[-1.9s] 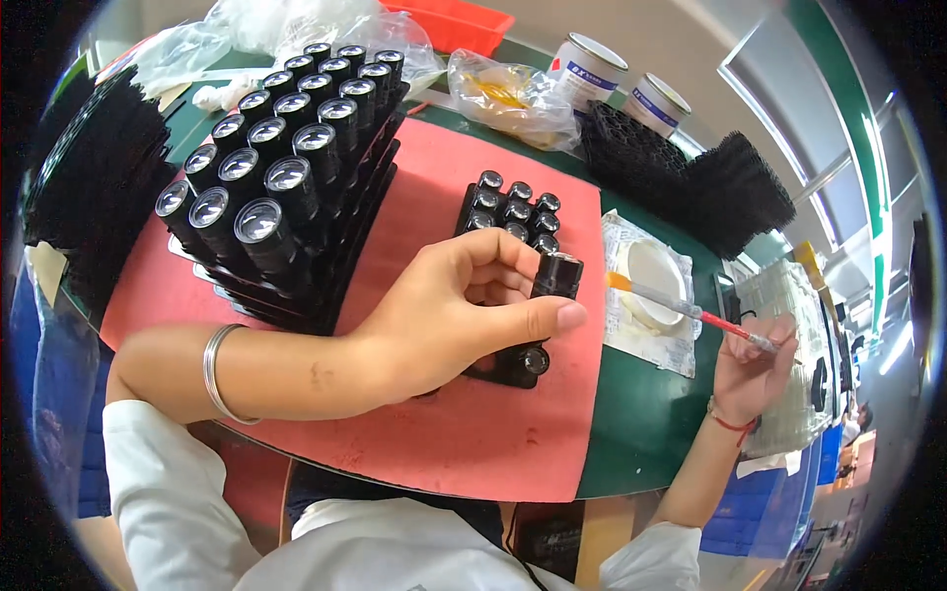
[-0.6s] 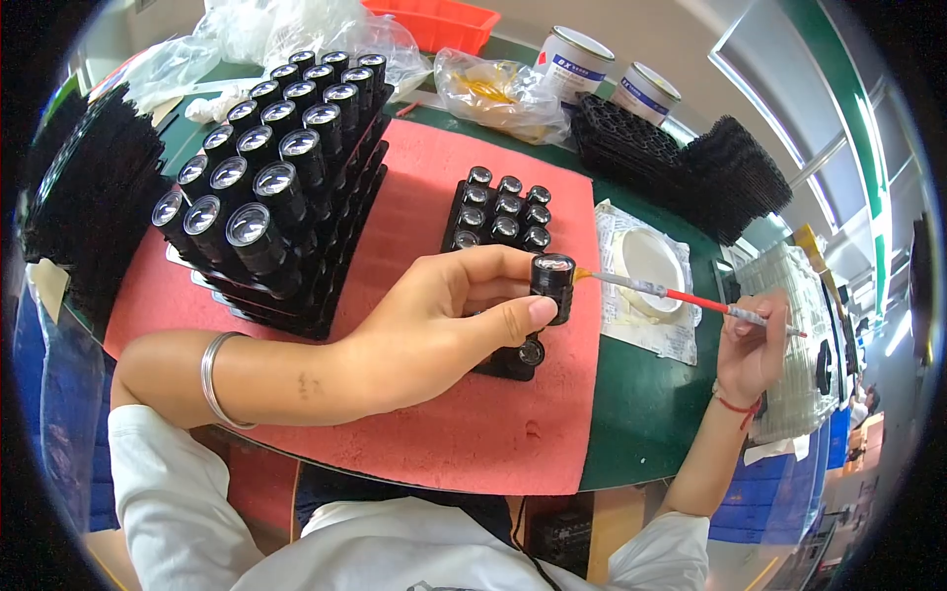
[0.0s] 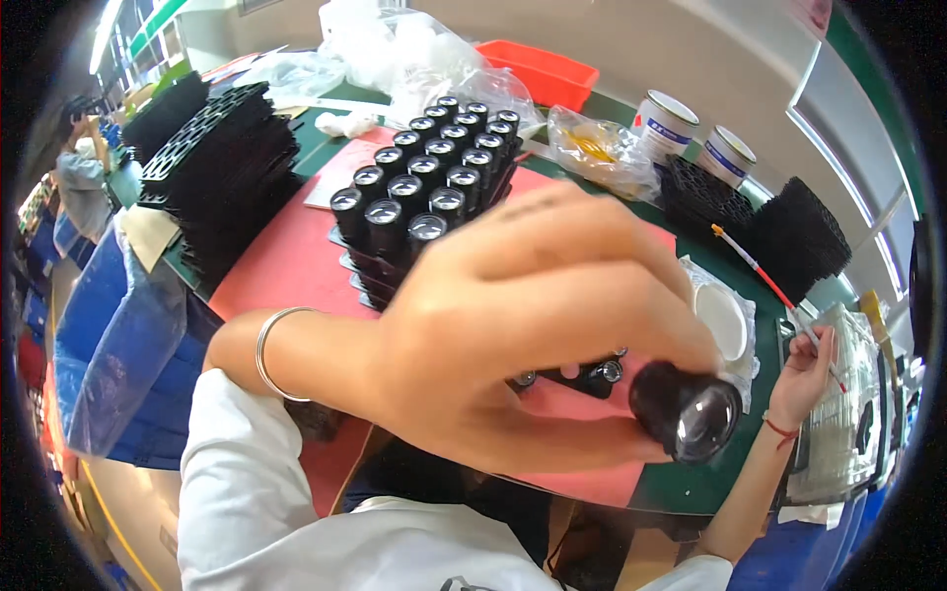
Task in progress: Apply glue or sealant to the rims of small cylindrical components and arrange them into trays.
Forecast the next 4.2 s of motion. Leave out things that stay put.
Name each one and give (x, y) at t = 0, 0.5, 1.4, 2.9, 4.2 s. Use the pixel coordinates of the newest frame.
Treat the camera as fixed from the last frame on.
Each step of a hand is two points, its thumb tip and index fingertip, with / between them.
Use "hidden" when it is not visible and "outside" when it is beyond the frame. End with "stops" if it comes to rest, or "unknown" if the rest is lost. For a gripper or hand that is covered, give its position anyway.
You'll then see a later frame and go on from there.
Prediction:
red-handled glue brush: (775, 293) (786, 303) (783, 295) (794, 317) (788, 313)
black cylindrical lens component: (685, 411) (461, 362) (456, 368) stops
black plastic tray with round holes: (200, 130) (200, 130) (200, 130) (434, 162) (431, 157)
left hand: (641, 410)/(684, 344) (463, 375)/(453, 336) (319, 192)/(314, 167) (498, 139)/(411, 95) (507, 151)/(444, 95)

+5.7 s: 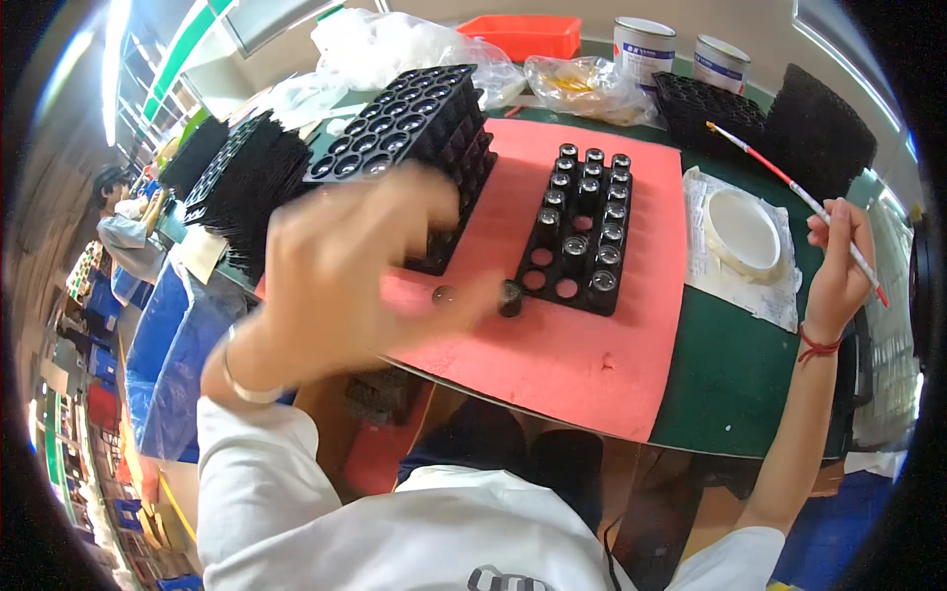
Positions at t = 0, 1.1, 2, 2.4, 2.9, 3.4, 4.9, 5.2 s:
red-handled glue brush: (802, 195) (800, 195) (818, 212) (820, 227) (796, 220) (801, 232) (695, 300) (692, 300)
black cylindrical lens component: (444, 298) (442, 57) stops
black cylindrical lens component: (509, 298) (509, 298) (509, 298) (497, 303) (493, 313) (495, 312) (544, 270) (546, 273)
left hand: (479, 259)/(431, 205) (439, 69)/(433, 61) (487, 270)/(481, 228) (518, 326)/(515, 262) (504, 331)/(499, 280) (501, 325)/(501, 286) (526, 286)/(525, 271) (526, 291)/(523, 274)
right hand: (838, 210)/(827, 200) (837, 210)/(824, 204) (852, 207)/(832, 211) (848, 206)/(830, 222) (823, 203)/(807, 221) (851, 207)/(824, 236) (824, 280)/(802, 286) (828, 278)/(798, 289)

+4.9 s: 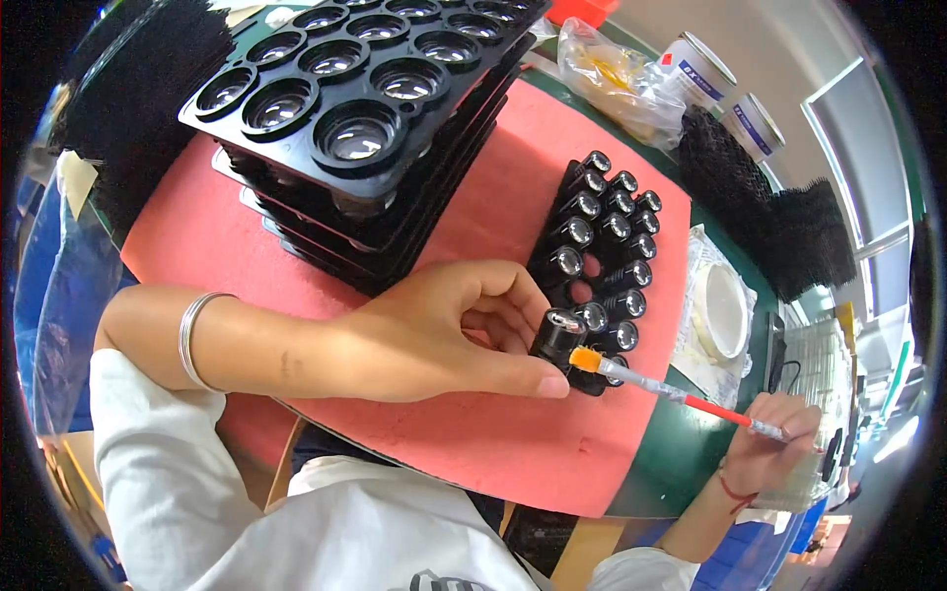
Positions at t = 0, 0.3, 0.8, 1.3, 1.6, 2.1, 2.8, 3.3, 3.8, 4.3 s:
red-handled glue brush: (688, 399) (683, 396) (691, 391) (757, 339) (764, 333) (770, 325) (766, 322) stops
black cylindrical lens component: (558, 337) (558, 340) (567, 353) (509, 555) outside outside outside stops
black cylindrical lens component: (590, 318) (590, 318) (590, 318) (590, 318) (590, 318) (590, 318) (590, 318) (592, 328) (624, 355) (628, 343)
left hand: (559, 388)/(539, 338) (557, 393)/(538, 345) (554, 391)/(561, 354) outside/(519, 508) outside outside (534, 342)/(581, 312) (561, 328)/(592, 298) (590, 372)/(625, 327) (594, 366)/(629, 316)
right hand: (809, 449)/(785, 431) (810, 446)/(780, 431) (818, 423)/(787, 417) (828, 388)/(806, 393) (831, 381)/(809, 383) (830, 368)/(814, 364) stops

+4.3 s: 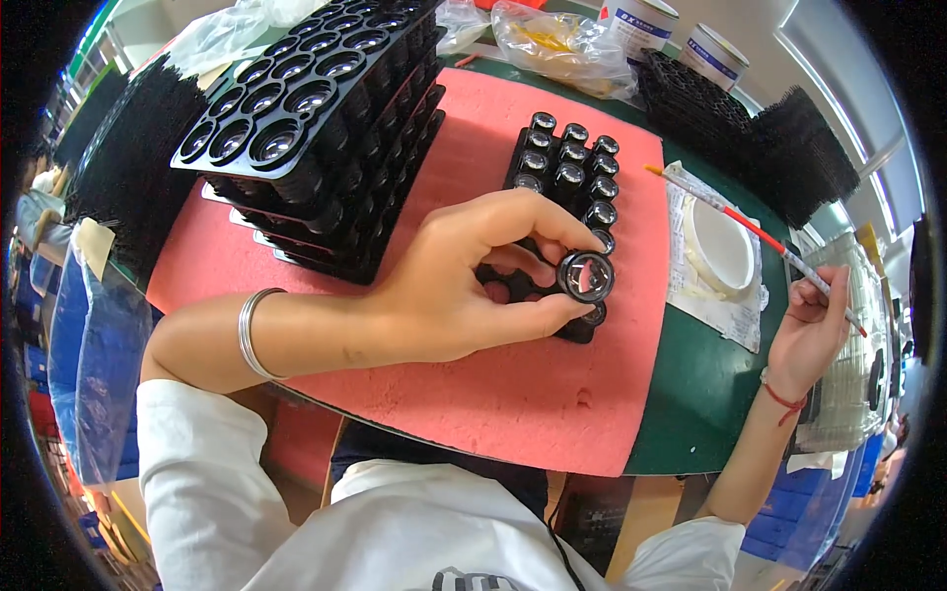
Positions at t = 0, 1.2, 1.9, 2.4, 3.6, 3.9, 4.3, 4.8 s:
red-handled glue brush: (764, 236) hidden (762, 237) (763, 239) (801, 266) (797, 277) (772, 242) (725, 278)
black cylindrical lens component: (586, 276) (587, 289) (589, 286) (586, 287) (553, 262) (554, 252) (563, 218) (574, 232)
left hand: (559, 307)/(580, 249) (554, 305)/(588, 256) (558, 308)/(592, 255) (562, 314)/(593, 258) (555, 299)/(566, 250) (558, 290)/(565, 243) (574, 252)/(564, 227) (573, 271)/(566, 238)

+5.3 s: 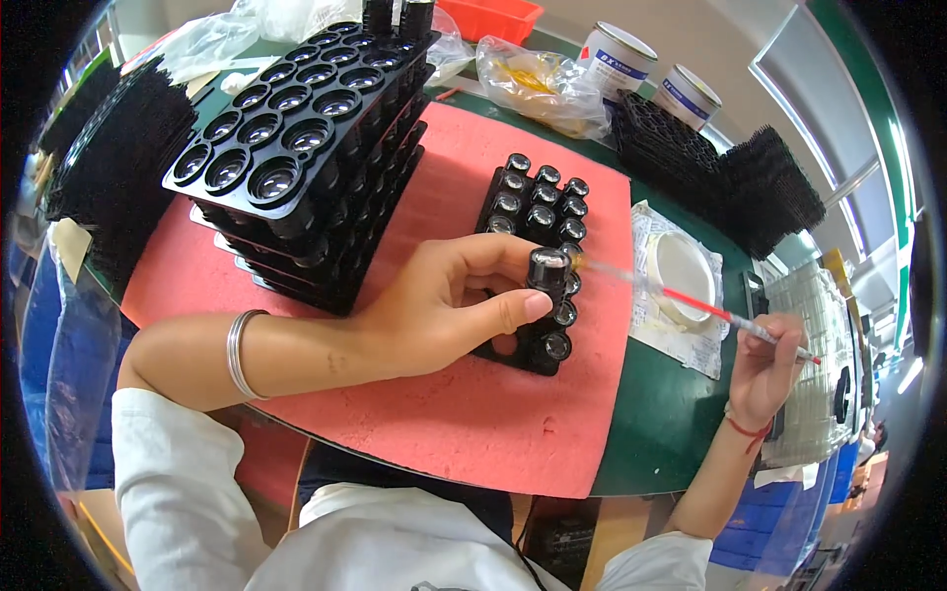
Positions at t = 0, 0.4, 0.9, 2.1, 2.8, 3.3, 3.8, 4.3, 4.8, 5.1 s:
red-handled glue brush: (698, 304) (718, 287) (725, 277) (713, 274) (741, 284) (771, 306) (759, 285) (706, 304) stops
black cylindrical lens component: (547, 275) (598, 450) (335, 10) stops
black cylindrical lens component: (552, 347) (552, 347) (552, 347) (552, 347) (552, 347) (556, 400) (570, 308) (565, 265) (571, 275) (571, 272)
left hand: (543, 309)/(552, 270) (477, 478)/(551, 304) (334, 13)/(340, 9) (307, 3)/outside (533, 366)/(531, 326) (527, 400)/(570, 376) (561, 339)/(568, 300) (568, 300)/(555, 281) (569, 308)/(570, 281) (566, 300)/(573, 283)
right hand: (795, 330)/(769, 329) (805, 320)/(778, 320) (798, 307)/(777, 311) (786, 297)/(768, 293) (798, 299)/(770, 298) (799, 297)/(776, 298) (827, 306)/(799, 310) (811, 336)/(783, 336) stops

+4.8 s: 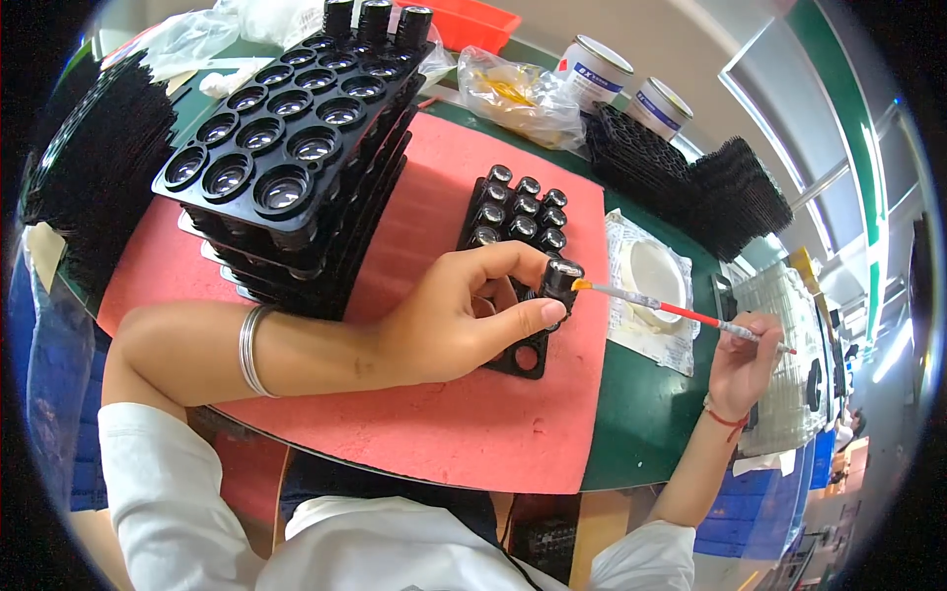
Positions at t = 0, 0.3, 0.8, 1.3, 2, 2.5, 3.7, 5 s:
red-handled glue brush: (684, 312) (688, 309) (702, 287) (704, 326) (691, 317) (716, 286) (716, 273) (733, 300)
black cylindrical lens component: (559, 284) (559, 281) (627, 386) (577, 302) (567, 297) (688, 372) hidden (407, 36)
left hand: (558, 314)/(556, 289) (555, 307)/(559, 291) (603, 430)/(619, 357) (591, 335)/(570, 318) (572, 319)/(568, 298) (619, 466)/(652, 349) unknown
right hand: (779, 332)/(755, 332) (780, 330)/(755, 330) (780, 316)/(757, 317) (794, 333)/(772, 338) (785, 338)/(764, 341) (787, 319)/(767, 321) (770, 300)/(754, 293) (779, 305)/(758, 301)

